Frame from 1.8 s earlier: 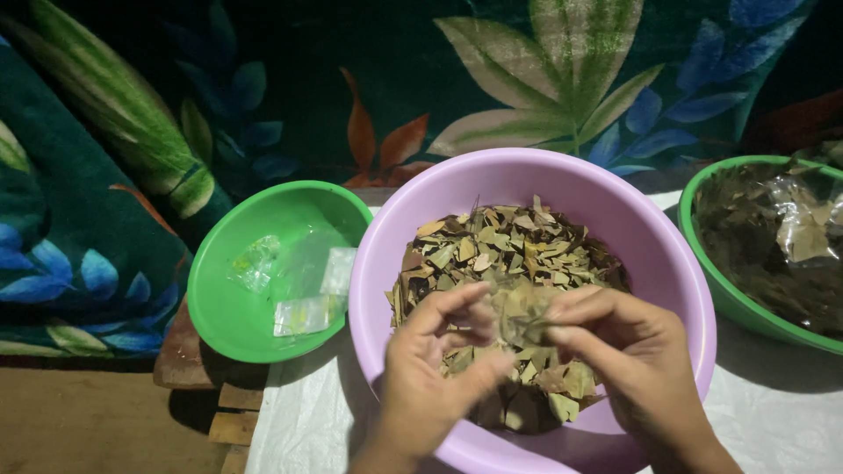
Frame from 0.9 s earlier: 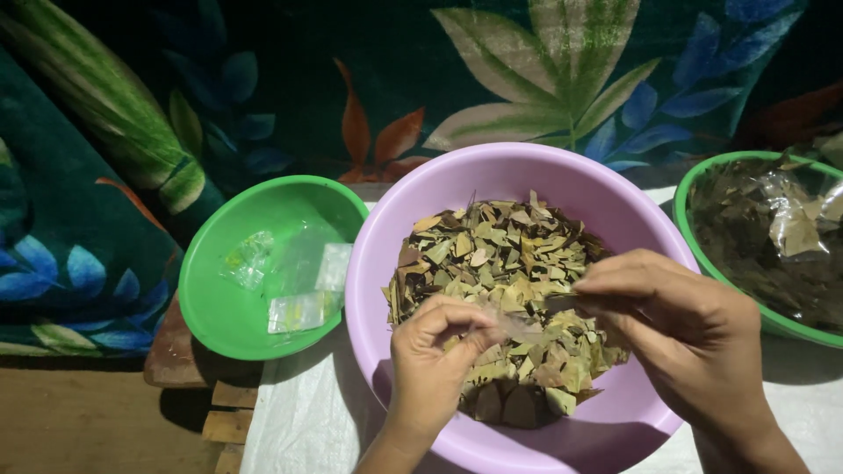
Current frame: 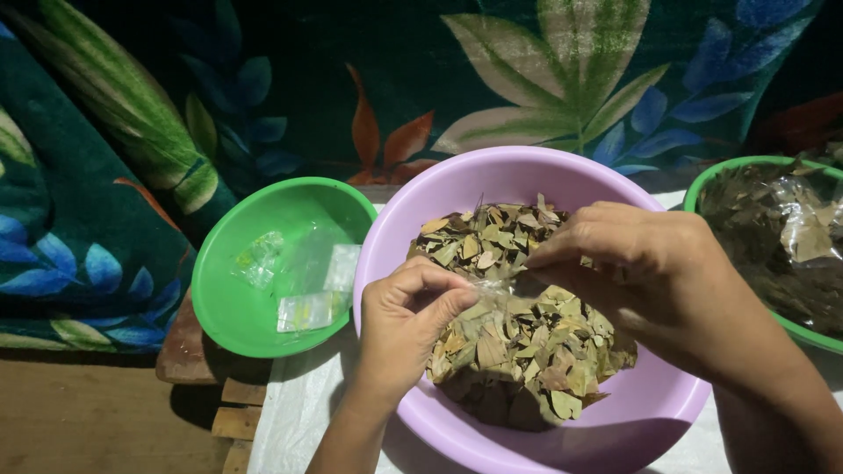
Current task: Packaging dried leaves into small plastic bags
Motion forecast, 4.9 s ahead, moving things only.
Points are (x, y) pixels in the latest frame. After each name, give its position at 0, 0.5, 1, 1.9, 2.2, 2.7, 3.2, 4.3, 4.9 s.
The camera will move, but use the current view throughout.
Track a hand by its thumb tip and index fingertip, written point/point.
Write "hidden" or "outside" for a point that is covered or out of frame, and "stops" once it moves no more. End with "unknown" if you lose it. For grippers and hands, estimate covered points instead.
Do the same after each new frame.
small clear plastic bag: (490, 298) (486, 294) (473, 296) (462, 271) (476, 286) (484, 316) (471, 312) (487, 337) (501, 335)
dried leaf pieces: (529, 279) (525, 279) (540, 264) (527, 257) (523, 240) (510, 289) (497, 303) (495, 333) (501, 332)
left hand: (477, 294)/(470, 289) (472, 296)/(473, 287) (457, 290)/(455, 306) (463, 300)/(449, 295) (467, 304)/(465, 283) (470, 321)/(470, 297) (487, 321)/(462, 257) (498, 339)/(468, 278) (492, 339)/(473, 296)
right hand: (539, 280)/(523, 270) (538, 281)/(531, 280) (562, 274)/(570, 261) (548, 260)/(533, 232) (544, 239)/(536, 218) (535, 287)/(519, 269) (519, 298)/(508, 251) (523, 346)/(509, 273) (537, 350)/(514, 276)

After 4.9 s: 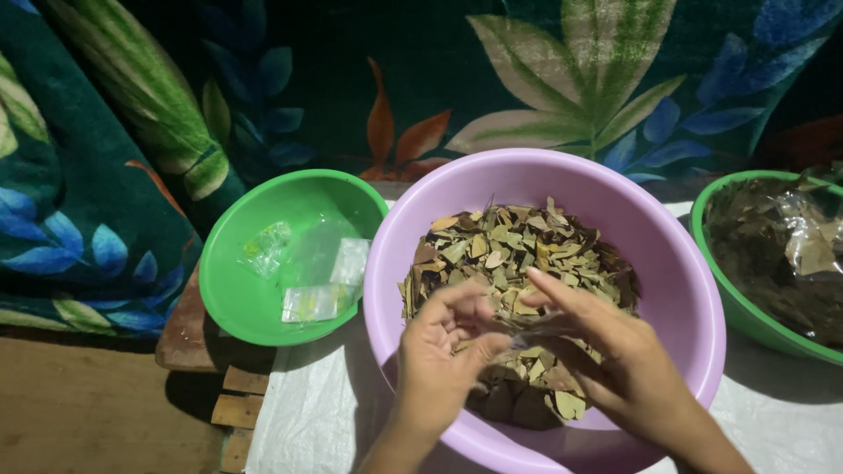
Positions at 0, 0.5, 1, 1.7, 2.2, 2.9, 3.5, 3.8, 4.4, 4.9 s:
small clear plastic bag: (516, 334) (517, 347) (483, 313) (495, 340) (496, 339) (478, 329) (469, 313) (462, 306) (469, 316) (487, 308)
dried leaf pieces: (516, 332) (510, 342) (480, 316) (494, 342) (496, 339) (476, 329) hidden hidden hidden hidden
dried brown leaf piece: hidden hidden hidden (544, 320) (543, 336) (536, 310) (515, 285) (533, 289) (494, 287) (525, 309)
left hand: (507, 339)/(490, 295) (514, 341)/(506, 336) (482, 329)/(473, 307) (485, 338)/(459, 283) (489, 336)/(471, 289) (476, 327)/(474, 297) (462, 309)/(454, 310) (453, 305)/(462, 312) (469, 317)/(475, 315) (487, 324)/(473, 296)
right hand: (552, 352)/(534, 276) (558, 367)/(541, 280) (493, 359)/(468, 345) (555, 323)/(558, 288) (557, 328)/(553, 316) (561, 322)/(558, 299) (554, 301)/(541, 283) (565, 306)/(563, 291) (537, 292)/(529, 277) (564, 312)/(549, 295)

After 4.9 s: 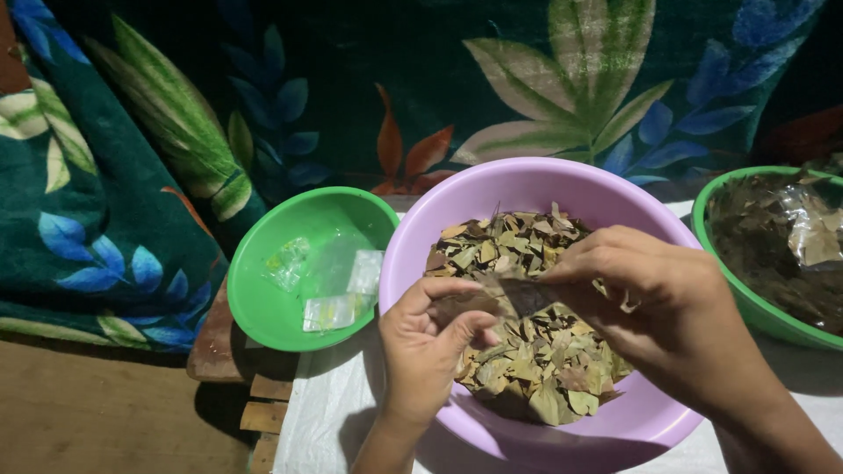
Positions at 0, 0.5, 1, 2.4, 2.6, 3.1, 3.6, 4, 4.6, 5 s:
small clear plastic bag: (490, 300) (501, 304) (505, 320) (496, 335) (502, 330) (537, 364) (486, 341) (487, 342) (495, 341) (494, 342)
dried brown leaf piece: (522, 295) (517, 299) (510, 320) (500, 335) (505, 334) hidden hidden hidden hidden hidden
dried olive leaf piece: hidden hidden hidden hidden (564, 348) (548, 334) (531, 276) (507, 282) (509, 317) (497, 337)
left hand: (491, 315)/(477, 290) (496, 314)/(486, 264) (502, 316)/(476, 265) (495, 327)/(493, 319) (492, 326)/(498, 314) (526, 353)/(524, 350) (492, 312)/(490, 308) (487, 315)/(480, 310) (522, 343)/(498, 307) (543, 380)/(490, 297)
right hand: (556, 296)/(542, 281) (543, 310)/(541, 296) (533, 320)/(541, 321) (551, 403)/(564, 405) (570, 345)/(572, 350) (558, 327)/(562, 332) (551, 280)/(541, 251) (535, 281)/(529, 271) (522, 314)/(529, 306) (513, 339)/(526, 337)

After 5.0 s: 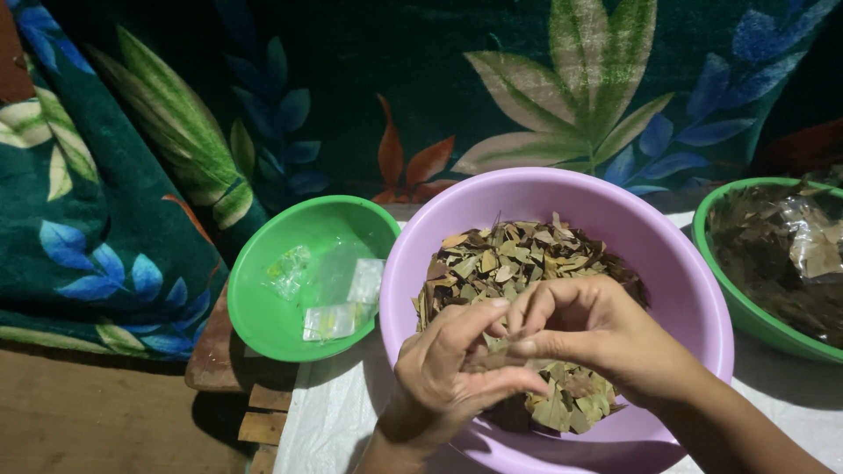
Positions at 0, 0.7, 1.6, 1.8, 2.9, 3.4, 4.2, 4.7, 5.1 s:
small clear plastic bag: (498, 353) (506, 352) (518, 349) (524, 349) (532, 363) (744, 299) hidden hidden hidden
dried olive leaf piece: (501, 348) (511, 349) (531, 343) (537, 342) hidden hidden hidden hidden hidden
left hand: (547, 391)/(494, 308) (536, 384)/(476, 297) (525, 382)/(475, 269) (516, 370)/(482, 272) (532, 363)/(507, 284) (502, 399)/(472, 314) (509, 410)/(508, 361) (501, 398)/(499, 362) (326, 296)/(322, 271)
right hand: (516, 350)/(529, 348) (531, 351)/(528, 350) (554, 348)/(556, 346) (559, 341)/(563, 347) (541, 347)/(553, 365) (814, 352)/(780, 297) (821, 316)/(812, 289) (514, 416)/(509, 407) (594, 424)/(593, 422)

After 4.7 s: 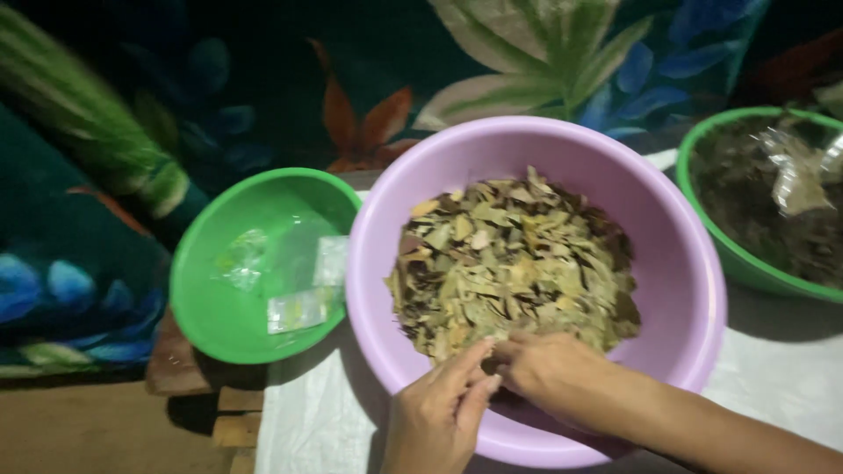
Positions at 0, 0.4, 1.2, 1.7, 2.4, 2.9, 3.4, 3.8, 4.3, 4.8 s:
small clear plastic bag: hidden hidden hidden (295, 260) (293, 272) (274, 270) (278, 269) (470, 326) (493, 353) (490, 347)
dried dark leaf piece: hidden (570, 367) (565, 361) (564, 360) (554, 347) (545, 334) (546, 333) (557, 331) (534, 317) (501, 334)
left hand: (493, 378)/(488, 341) (290, 283)/(282, 255) (255, 235)/(249, 236) (288, 248)/(296, 254) (292, 266)/(291, 268) (272, 257)/(251, 264) (278, 254)/(276, 247) (458, 313)/(465, 304) (499, 334)/(481, 337) (490, 342)/(479, 335)
right hand: (505, 386)/(500, 376) (588, 389)/(587, 387) (588, 384)/(586, 384) (581, 376)/(588, 379) (585, 374)/(585, 378) (575, 363)/(591, 373) (570, 360)/(595, 377) (573, 336)/(571, 331) (547, 320)/(546, 287) (503, 347)/(505, 339)

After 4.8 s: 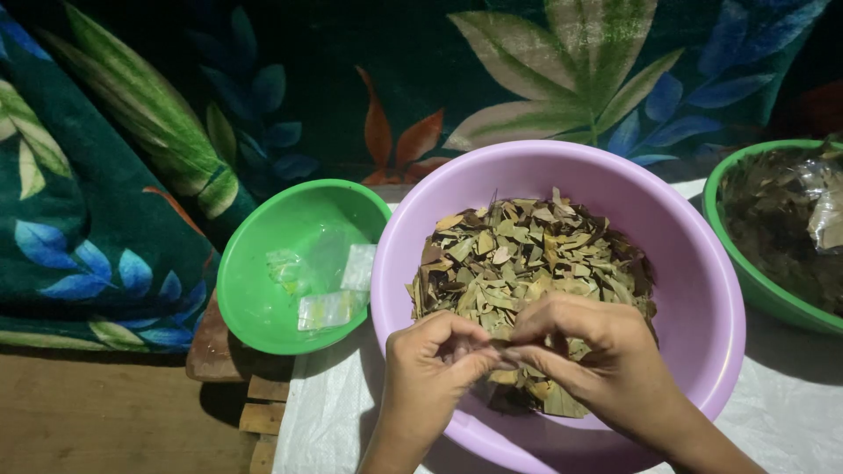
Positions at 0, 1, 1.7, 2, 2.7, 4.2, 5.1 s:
small clear plastic bag: (498, 355) (493, 353) (506, 353) (514, 352) (533, 338) (479, 342) (516, 364)
dried dark leaf piece: (508, 342) (514, 345) (516, 347) (519, 346) (528, 337) (476, 345) (506, 366)
left hand: (500, 352)/(489, 344) (520, 356)/(488, 334) (496, 333)/(498, 343) (503, 340)/(505, 349) (523, 363)/(476, 291) (466, 334)/(480, 316) (545, 368)/(534, 345)
right hand: (509, 355)/(511, 347) (525, 370)/(517, 347) (536, 352)/(536, 344) (537, 364)/(525, 353) (558, 357)/(527, 351) (566, 403)/(576, 415) (567, 366)/(556, 349)

